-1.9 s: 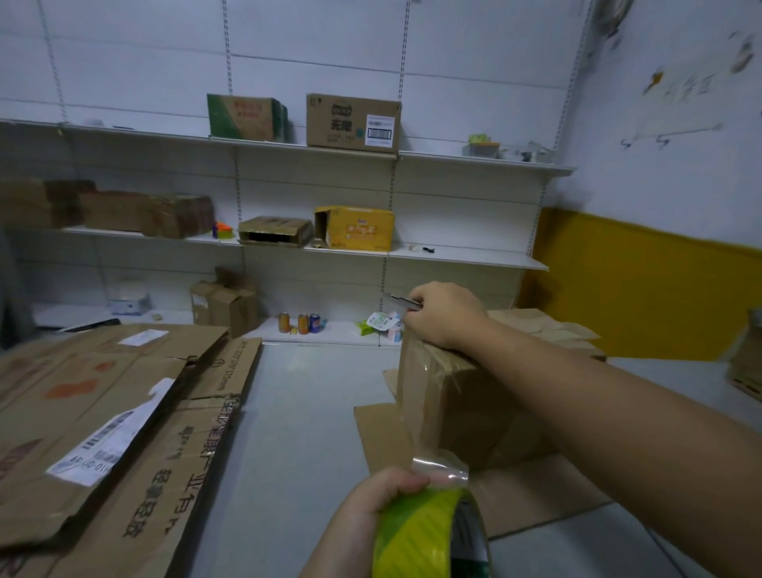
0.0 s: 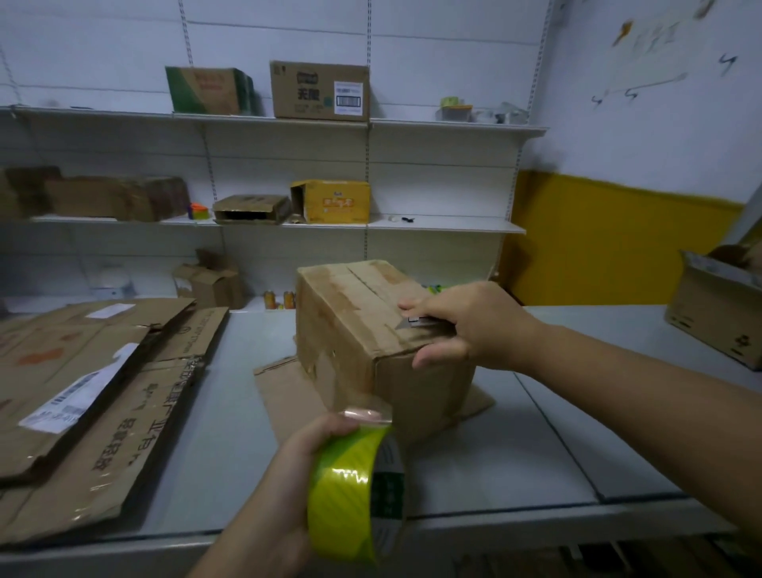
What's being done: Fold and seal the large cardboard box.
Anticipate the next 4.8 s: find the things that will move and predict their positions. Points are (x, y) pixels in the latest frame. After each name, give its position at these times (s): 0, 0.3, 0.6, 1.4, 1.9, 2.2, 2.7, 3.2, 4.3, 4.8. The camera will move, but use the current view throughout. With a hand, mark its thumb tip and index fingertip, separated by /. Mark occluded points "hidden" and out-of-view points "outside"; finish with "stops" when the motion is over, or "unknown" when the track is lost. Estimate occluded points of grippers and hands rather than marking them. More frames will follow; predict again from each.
plain brown cardboard box: (375, 352) (387, 341) (395, 334) stops
yellow-green tape roll: (356, 492) (370, 487) (377, 494) (426, 517) (458, 560) (456, 554) (509, 492) (464, 464) (554, 437) (597, 386)
slim metal utility knife: (423, 322) (411, 311) (436, 280) (601, 424) stops
left hand: (362, 422)/(380, 419) (376, 433)/(401, 432) (382, 431)/(409, 436) (434, 455)/(446, 442) (439, 464)/(421, 411) (418, 459)/(431, 430) (398, 391)/(387, 400) (398, 321)/(397, 334) (299, 302)/(297, 311) (315, 311)/(321, 312)
right hand: (410, 365)/(394, 306) (383, 355)/(401, 306) (440, 254)/(435, 275) (456, 446)/(406, 403) (457, 493)/(411, 472) (430, 490)/(405, 481) (455, 421)/(435, 424) (470, 435)/(435, 405) (514, 409)/(502, 382) (491, 363)/(530, 376)

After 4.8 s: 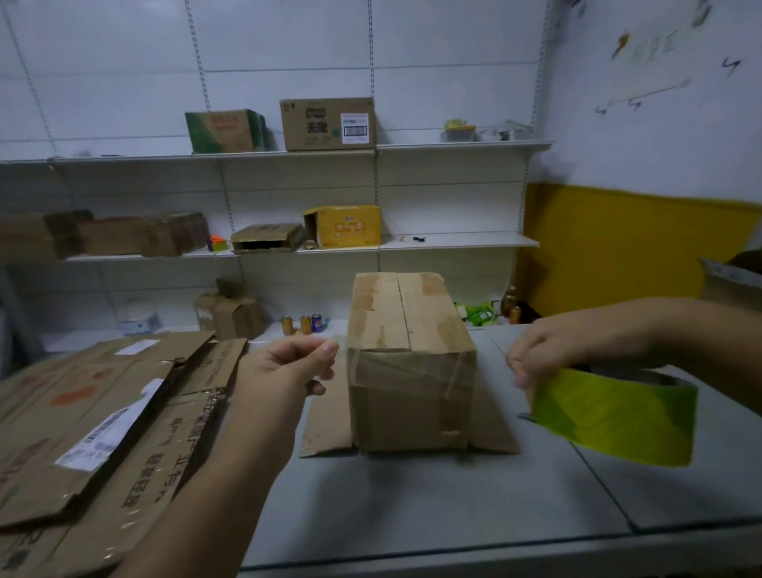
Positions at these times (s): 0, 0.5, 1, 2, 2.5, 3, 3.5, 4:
plain brown cardboard box: (410, 361) (410, 361) (410, 361) (407, 355) (404, 361) (375, 371) (371, 364) (375, 362)
yellow-green tape roll: (614, 414) (580, 372) (542, 384) (535, 386) (547, 385) (552, 423) (516, 455) (506, 464)
left hand: (330, 344)/(337, 345) (330, 338)/(335, 341) (340, 351)/(350, 356) (377, 350)/(389, 313) (461, 358)/(466, 307) (403, 354)/(409, 331) (431, 331)/(417, 323) (468, 410)/(474, 405)
right hand: (504, 392)/(546, 404) (485, 349)/(467, 360) (472, 355)/(474, 356) (470, 355)/(470, 353) (465, 339)/(474, 366) (488, 351)/(537, 394) (490, 388)/(513, 423) (487, 387)/(499, 423)

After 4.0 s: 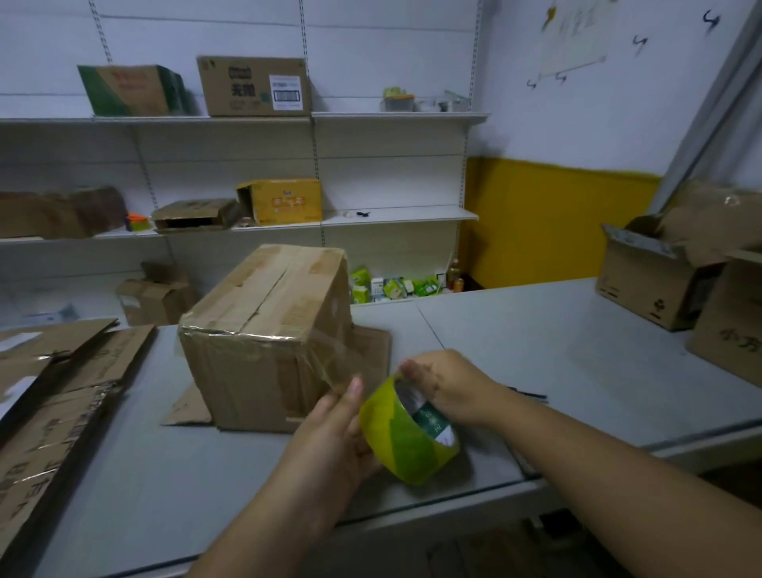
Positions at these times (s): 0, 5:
plain brown cardboard box: (272, 340) (306, 369)
slim metal utility knife: (527, 394) (160, 348)
right hand: (390, 357)/(410, 391) (236, 354)/(265, 364)

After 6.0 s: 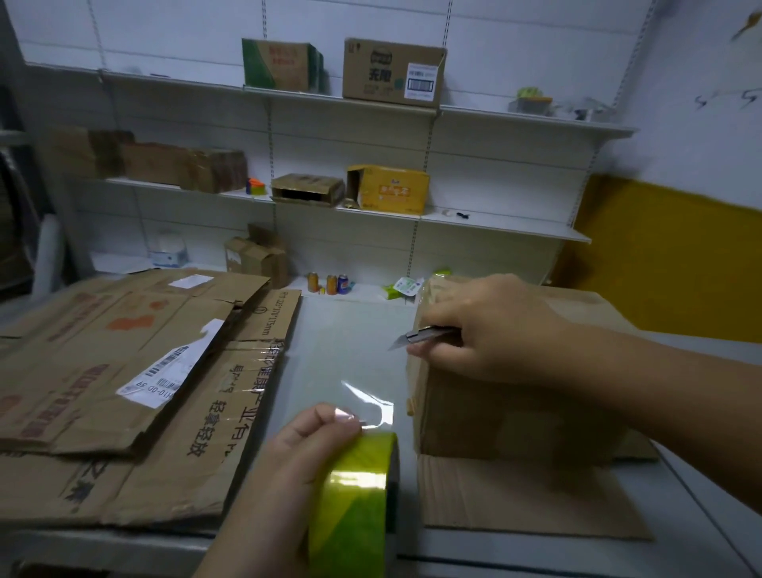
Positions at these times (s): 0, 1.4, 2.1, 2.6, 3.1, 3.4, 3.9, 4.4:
plain brown cardboard box: (524, 387) (529, 355) (529, 355) (529, 355) (529, 355) (526, 362) (523, 361) (516, 355)
yellow-green tape roll: (354, 504) (328, 401) (328, 393) stops
slim metal utility knife: (426, 336) (468, 483) (355, 458) (368, 484) (416, 493) (416, 493) (416, 493) hidden
left hand: (389, 450)/(369, 438) (363, 345)/(380, 334) (320, 330)/(336, 335) (324, 328)/(339, 334) (362, 281)/(381, 290) (443, 284)/(459, 292) (444, 293)/(443, 276) (458, 268)/(457, 291)
right hand: (409, 342)/(429, 340) (478, 495)/(479, 494) (379, 462)/(364, 457) (387, 481)/(374, 484) (675, 286)/(662, 271) (604, 305)/(605, 298) (606, 316)/(584, 315) (590, 290)/(571, 312)

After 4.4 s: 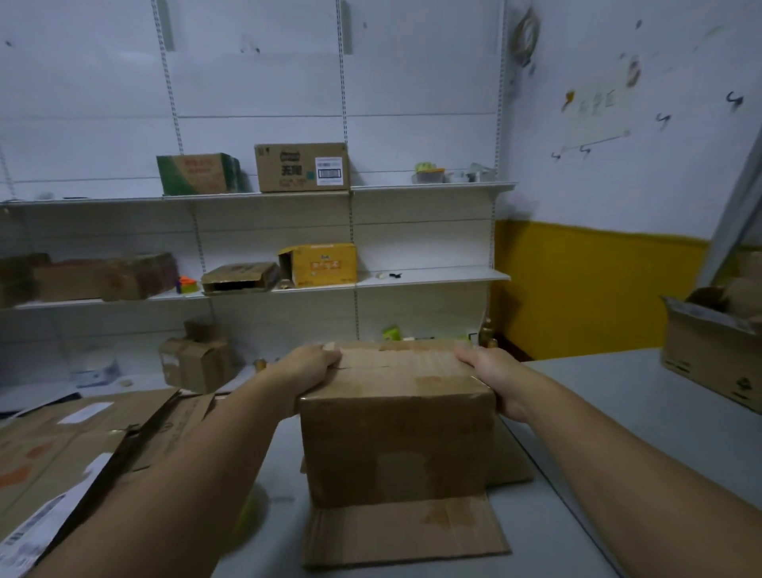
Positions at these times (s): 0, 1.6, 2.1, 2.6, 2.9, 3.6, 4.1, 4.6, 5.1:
plain brown cardboard box: (399, 423) hidden hidden (717, 398) (688, 374) (684, 350) (677, 363) stops
red-printed cardboard box with white label: (54, 465) (54, 465) (54, 465) (54, 465) (54, 465) (54, 465) (54, 465) outside outside

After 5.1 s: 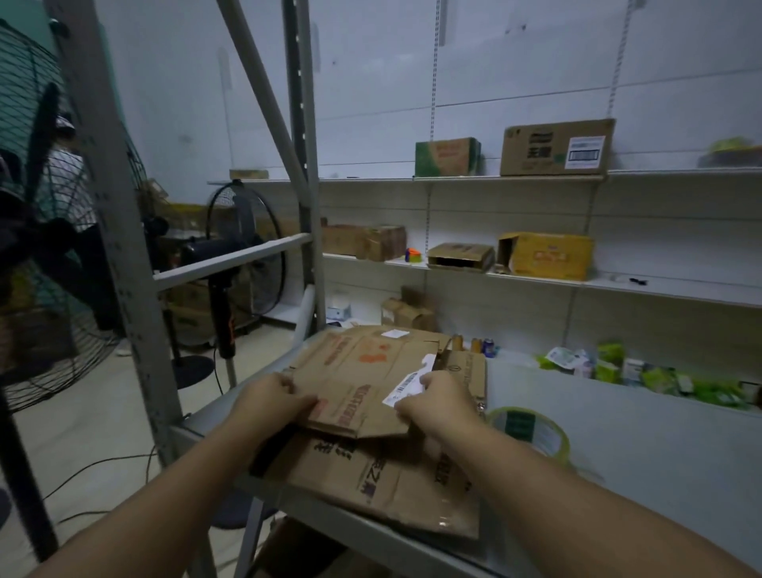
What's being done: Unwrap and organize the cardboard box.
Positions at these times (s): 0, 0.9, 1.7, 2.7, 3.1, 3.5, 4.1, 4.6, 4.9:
red-printed cardboard box with white label: (363, 379) (597, 215) outside outside outside outside outside outside outside
left hand: (317, 395)/(304, 389) (557, 203)/(564, 169) outside outside outside outside outside outside outside
right hand: (403, 403)/(410, 387) (752, 292)/(760, 235) outside outside outside outside outside outside outside

